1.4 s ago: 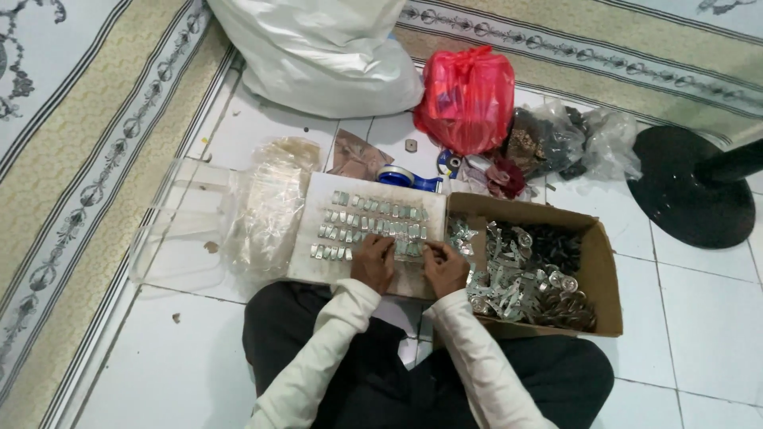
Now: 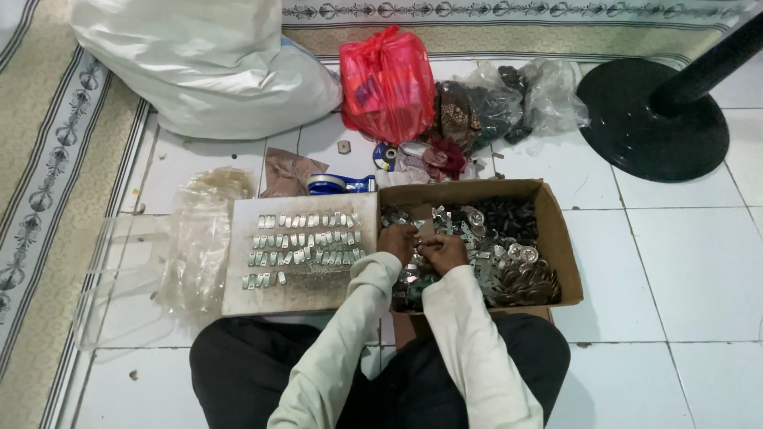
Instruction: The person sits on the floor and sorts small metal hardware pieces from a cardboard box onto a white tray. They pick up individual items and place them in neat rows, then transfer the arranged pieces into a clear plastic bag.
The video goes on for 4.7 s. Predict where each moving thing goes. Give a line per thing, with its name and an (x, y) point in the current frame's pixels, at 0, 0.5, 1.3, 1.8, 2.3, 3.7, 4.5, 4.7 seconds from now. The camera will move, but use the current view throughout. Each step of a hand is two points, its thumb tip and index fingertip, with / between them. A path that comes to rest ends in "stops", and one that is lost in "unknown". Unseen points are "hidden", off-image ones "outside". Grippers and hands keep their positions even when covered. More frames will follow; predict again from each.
small silver metal clip: (418, 242) (415, 235) (321, 264) (301, 271) (297, 274) (296, 279) (296, 279) hidden
small silver metal clip: hidden hidden hidden hidden hidden hidden (368, 251) (333, 270)
left hand: (412, 241)/(417, 233) (409, 237)/(409, 228) (311, 269)/(309, 262) (303, 275)/(299, 271) (299, 274)/(295, 272) (410, 253)/(410, 263) (347, 263)/(344, 256) (323, 278)/(319, 272)
right hand: (421, 250)/(422, 244) (416, 237)/(422, 231) (333, 270)/(333, 258) (304, 274)/(297, 267) (300, 275)/(296, 268) (427, 257)/(415, 253) (366, 252)/(369, 242) (331, 272)/(334, 263)

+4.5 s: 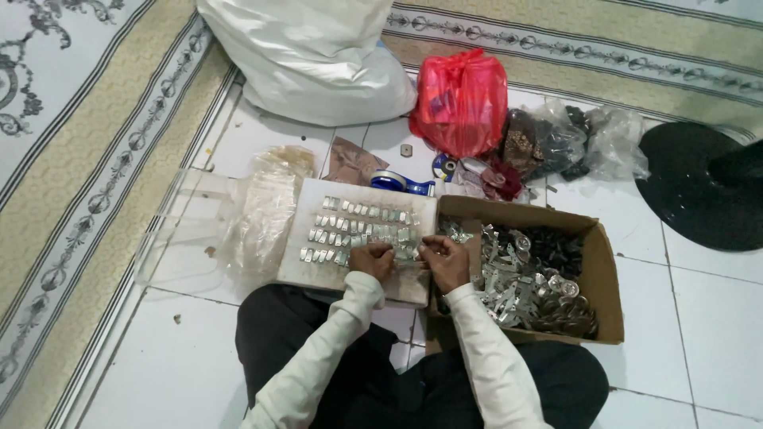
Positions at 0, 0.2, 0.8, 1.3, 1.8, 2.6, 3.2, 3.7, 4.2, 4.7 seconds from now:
small silver metal clip: (417, 248) (378, 259) (366, 264) (368, 262) (365, 265) (365, 265) (365, 265) (365, 265) (365, 265) hidden
small silver metal clip: hidden hidden hidden hidden hidden hidden hidden (470, 267) (463, 255) (414, 268)
left hand: (395, 255)/(393, 248) (369, 264)/(366, 258) (360, 269)/(358, 266) (358, 269)/(357, 270) (447, 266)/(451, 259) (456, 267)/(450, 272) (457, 268)/(449, 271) (454, 266)/(454, 273) (454, 253)/(465, 250) (390, 277)/(388, 272)
right hand: (420, 247)/(424, 239) (382, 259)/(385, 252) (367, 262)/(367, 255) (371, 261)/(371, 255) (454, 271)/(451, 258) (464, 276)/(460, 273) (467, 273)/(467, 266) (470, 268)/(475, 264) (469, 257)/(472, 252) (410, 272)/(415, 265)

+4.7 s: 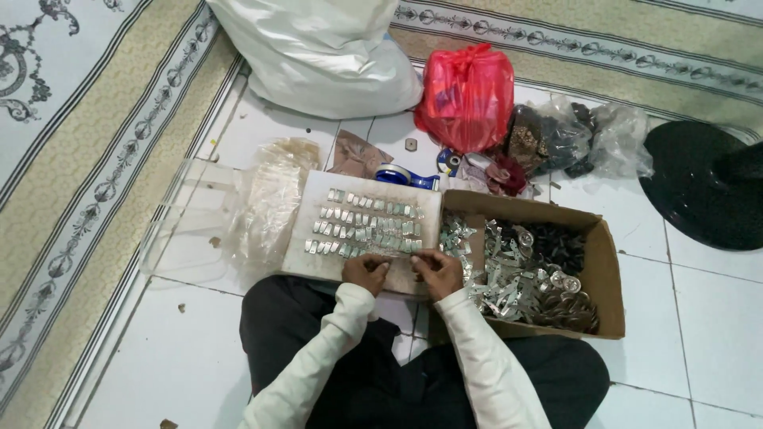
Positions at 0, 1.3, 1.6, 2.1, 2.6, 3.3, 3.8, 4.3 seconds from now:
small silver metal clip: (411, 256) (379, 253) (381, 258) (385, 253) (376, 256) stops
left hand: (388, 265)/(386, 260) (374, 256)/(376, 254) (374, 261)/(379, 253) (375, 256)/(376, 256) (458, 271)/(456, 272) (464, 252)/(470, 249) (464, 248)/(460, 241) (466, 244)/(464, 237)
right hand: (407, 260)/(413, 253) (381, 263)/(381, 247) (380, 266)/(376, 250) (394, 265)/(391, 248) (464, 271)/(463, 261) (470, 262)/(472, 256) (467, 253)/(474, 244) (472, 249)/(476, 240)

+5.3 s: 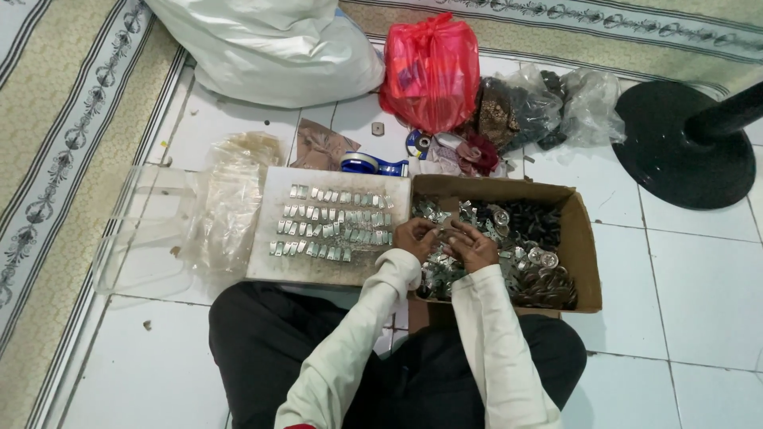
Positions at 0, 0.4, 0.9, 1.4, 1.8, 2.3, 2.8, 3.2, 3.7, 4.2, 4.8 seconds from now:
small silver metal clip: (442, 231) (433, 231) (434, 230) (431, 229) (426, 231) (367, 257) (368, 253) (382, 254) (366, 255) stops
left hand: (436, 229)/(435, 225) (434, 230)/(432, 226) (435, 232)/(436, 225) (431, 227)/(432, 222) (424, 230)/(425, 225) (367, 263)/(365, 257) (365, 258)/(362, 254) (388, 254)/(388, 251) (433, 257)/(431, 261) (432, 250)/(431, 255) (437, 228)/(444, 224)
right hand: (448, 239)/(453, 223) (460, 243)/(459, 233) (445, 254)/(444, 252) (445, 258)/(436, 242) (441, 241)/(437, 235) (385, 257)/(386, 246) (371, 254)/(371, 248) (439, 234)/(436, 226) (444, 252)/(441, 252) (450, 248)/(448, 246) (450, 239)/(452, 238)

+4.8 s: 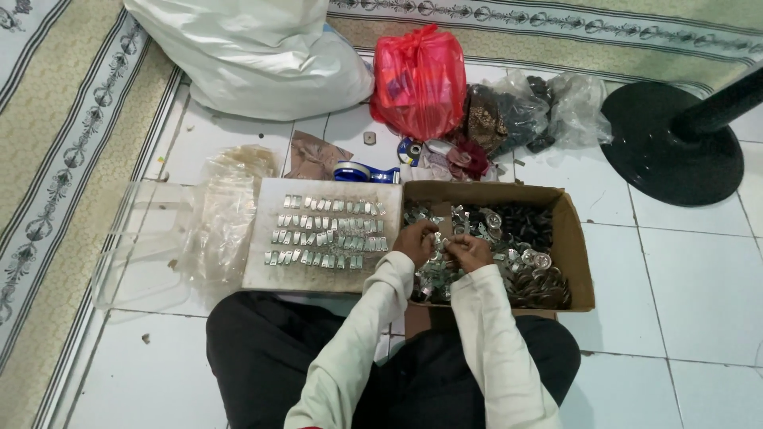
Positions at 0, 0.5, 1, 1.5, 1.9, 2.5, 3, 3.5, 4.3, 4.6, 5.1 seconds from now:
clear plastic bag: hidden hidden hidden hidden hidden hidden hidden hidden (216, 240) (208, 236) (185, 265)
small silver metal clip: (439, 242) (420, 249) (387, 264) (389, 261) (381, 262) (373, 265) (375, 267) (361, 270) stops
left hand: (429, 234)/(435, 229) (420, 254)/(413, 242) (390, 265)/(387, 254) (390, 269)/(385, 257) (383, 265)/(378, 256) (374, 271)/(369, 263) (373, 268)/(371, 265) (329, 274)/(324, 272) (219, 297)/(210, 284) (223, 295)/(214, 285) (199, 295)/(213, 295)
right hand: (442, 244)/(444, 243) (424, 251)/(427, 245) (422, 262)/(424, 257) (392, 266)/(399, 246) (392, 262)/(392, 252) (382, 264)/(377, 257) (382, 263)/(379, 258) (382, 259)/(380, 254) (229, 254)/(210, 252) (220, 253)/(210, 252) (224, 288)/(204, 283)

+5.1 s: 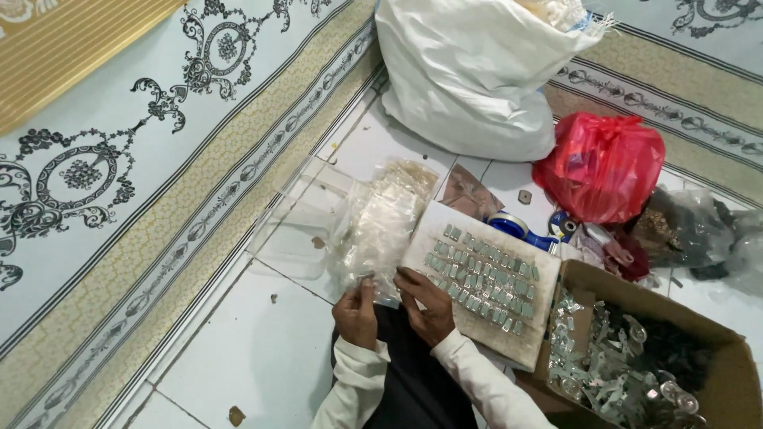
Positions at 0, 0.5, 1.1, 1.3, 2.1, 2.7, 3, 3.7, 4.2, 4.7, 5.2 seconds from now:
clear plastic bag: (372, 253) (369, 325) (359, 266) (363, 277) (410, 326) (388, 325) (389, 321) (383, 318) stops
left hand: (367, 283)/(373, 287) (311, 305)/(333, 280) (327, 270)/(335, 261) (323, 278)/(341, 262) (357, 290)/(361, 293) (424, 319)/(424, 311) (413, 311)/(416, 304) (412, 317)/(414, 309) (412, 318)/(413, 310) (415, 318)/(417, 310) (440, 304)/(443, 295)
right hand: (401, 289)/(393, 278) (438, 284)/(412, 279) (465, 317)/(459, 291) (454, 306)/(451, 293) (462, 344)/(466, 321) (440, 324)/(441, 318) (451, 310)/(451, 298) (522, 265)/(528, 260) (516, 264)/(520, 261) (516, 269)/(520, 262) (517, 270)/(521, 259)

